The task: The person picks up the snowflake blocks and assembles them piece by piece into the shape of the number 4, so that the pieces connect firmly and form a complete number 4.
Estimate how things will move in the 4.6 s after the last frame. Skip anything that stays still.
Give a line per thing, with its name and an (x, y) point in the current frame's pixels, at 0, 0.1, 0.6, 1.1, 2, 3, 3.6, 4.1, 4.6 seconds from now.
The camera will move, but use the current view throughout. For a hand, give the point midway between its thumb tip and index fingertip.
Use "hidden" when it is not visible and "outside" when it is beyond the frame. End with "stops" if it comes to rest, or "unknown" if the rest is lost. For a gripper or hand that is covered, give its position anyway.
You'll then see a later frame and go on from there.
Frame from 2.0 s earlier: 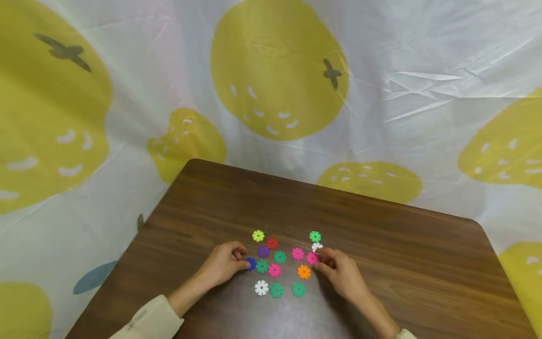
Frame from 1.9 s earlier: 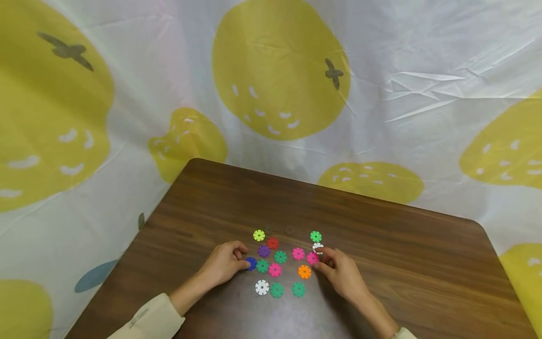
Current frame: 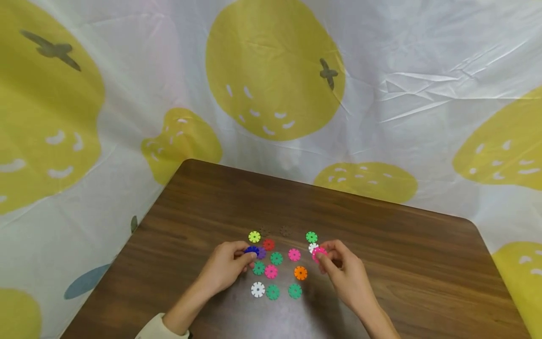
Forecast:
blue snowflake block: (252, 251) (254, 251) (261, 254) (271, 257) (277, 260) (281, 260) (279, 257) (270, 252) (271, 254)
pink snowflake block: (319, 253) (317, 255) (309, 258) (303, 254) (291, 256) (291, 256) (290, 256) (282, 249) (283, 249)
left hand: (260, 251) (261, 251) (269, 255) (278, 259) (284, 261) (287, 261) (287, 256) (279, 251) (279, 252)
right hand: (319, 249) (318, 249) (309, 252) (305, 247) (293, 249) (292, 249) (292, 248) (319, 231) (330, 225)

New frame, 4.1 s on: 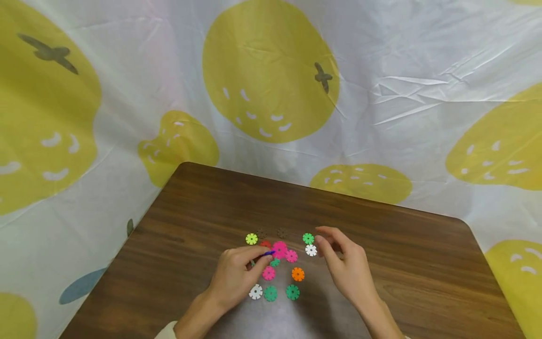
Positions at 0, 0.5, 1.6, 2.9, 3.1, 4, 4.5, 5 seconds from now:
blue snowflake block: (268, 253) (268, 255) (269, 258) (270, 258) (270, 259) (271, 261) stops
pink snowflake block: (279, 250) (280, 250) (281, 254) (282, 254) (282, 255) (284, 258) stops
left hand: (276, 251) (276, 253) (278, 256) (278, 255) (279, 256) (280, 259) (282, 261) (283, 262)
right hand: (316, 231) (326, 226) (314, 244) (311, 250) (311, 250) (312, 252) (309, 249) (306, 247)

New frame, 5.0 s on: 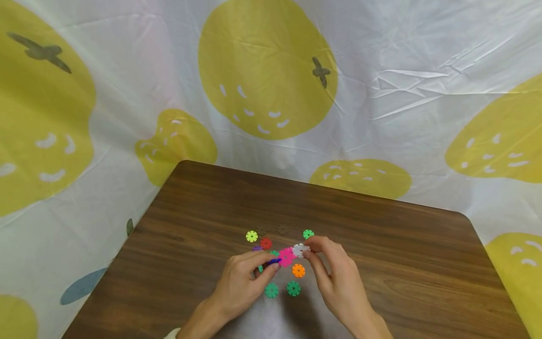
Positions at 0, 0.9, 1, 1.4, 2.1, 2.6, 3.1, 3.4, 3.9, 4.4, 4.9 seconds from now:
blue snowflake block: (274, 262) (276, 258) (275, 257) (272, 257) (257, 262) (254, 259) (253, 260) (253, 261) (253, 261) stops
white snowflake block: (301, 250) (296, 251) (296, 251) (296, 248) (283, 254) stops
orange snowflake block: (298, 270) (298, 270) (298, 270) (298, 270) (298, 270) (298, 270) (298, 270) (298, 270) (298, 269) (304, 269) (313, 262)
left hand: (283, 260) (282, 260) (282, 260) (288, 252) (283, 251) stops
right hand: (305, 244) (302, 249) (303, 250) (302, 245) (301, 245) (312, 252) (300, 261) (299, 264) (298, 266) (305, 262) (313, 255)

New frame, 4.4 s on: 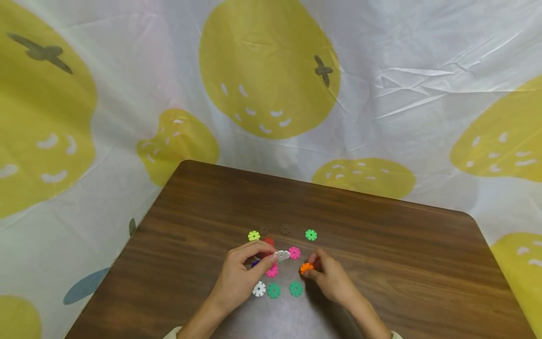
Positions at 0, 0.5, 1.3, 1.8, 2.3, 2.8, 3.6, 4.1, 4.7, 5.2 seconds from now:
blue snowflake block: (254, 263) (257, 265) (261, 267) (264, 267) (264, 266) (265, 263) (267, 268) (258, 265) stops
orange snowflake block: (307, 269) (316, 262) (305, 260) (306, 257) (303, 257) (304, 256) (302, 255) (294, 251) (294, 255) (294, 258)
left hand: (280, 251) (283, 253) (286, 255) (289, 256) (289, 255) (290, 254) (296, 254) (288, 252) (287, 255) (288, 258)
right hand: (307, 263) (316, 255) (307, 253) (305, 248) (303, 249) (304, 247) (301, 243) (313, 238) (324, 236) (325, 237)

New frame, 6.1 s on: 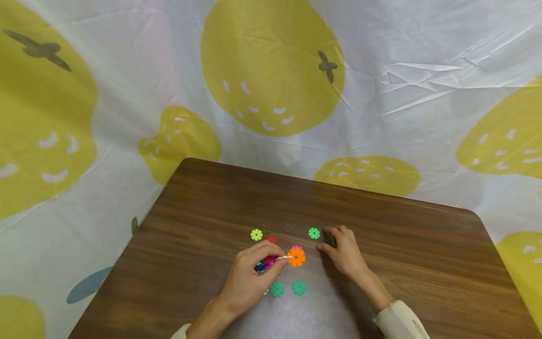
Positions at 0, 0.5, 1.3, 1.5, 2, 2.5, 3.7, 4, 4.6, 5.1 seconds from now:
orange snowflake block: (296, 257) (295, 257) (295, 257) (295, 257) (295, 256) (293, 254) (294, 247) (296, 246) stops
left hand: (289, 256) (289, 256) (289, 257) (288, 258) (287, 255) (286, 254) (288, 248) (289, 247) stops
right hand: (323, 232) (317, 228) (314, 231) (313, 232) (318, 234) (320, 230) (319, 235) (316, 236) stops

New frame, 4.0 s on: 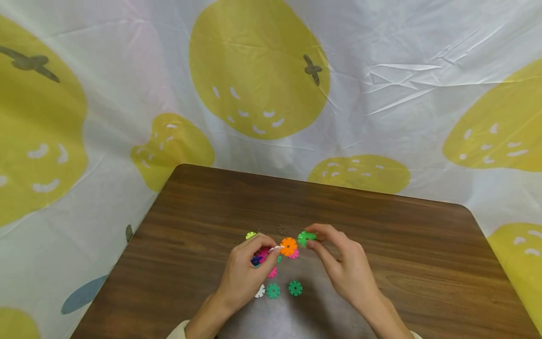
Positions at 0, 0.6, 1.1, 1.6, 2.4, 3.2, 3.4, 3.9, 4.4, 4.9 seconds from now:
light green snowflake block: (307, 239) (302, 239) (303, 239) (301, 237) (296, 235) stops
right hand: (308, 235) (304, 236) (305, 238) (305, 235) (318, 233) (314, 246) (313, 247) (309, 248) (299, 247) (296, 248)

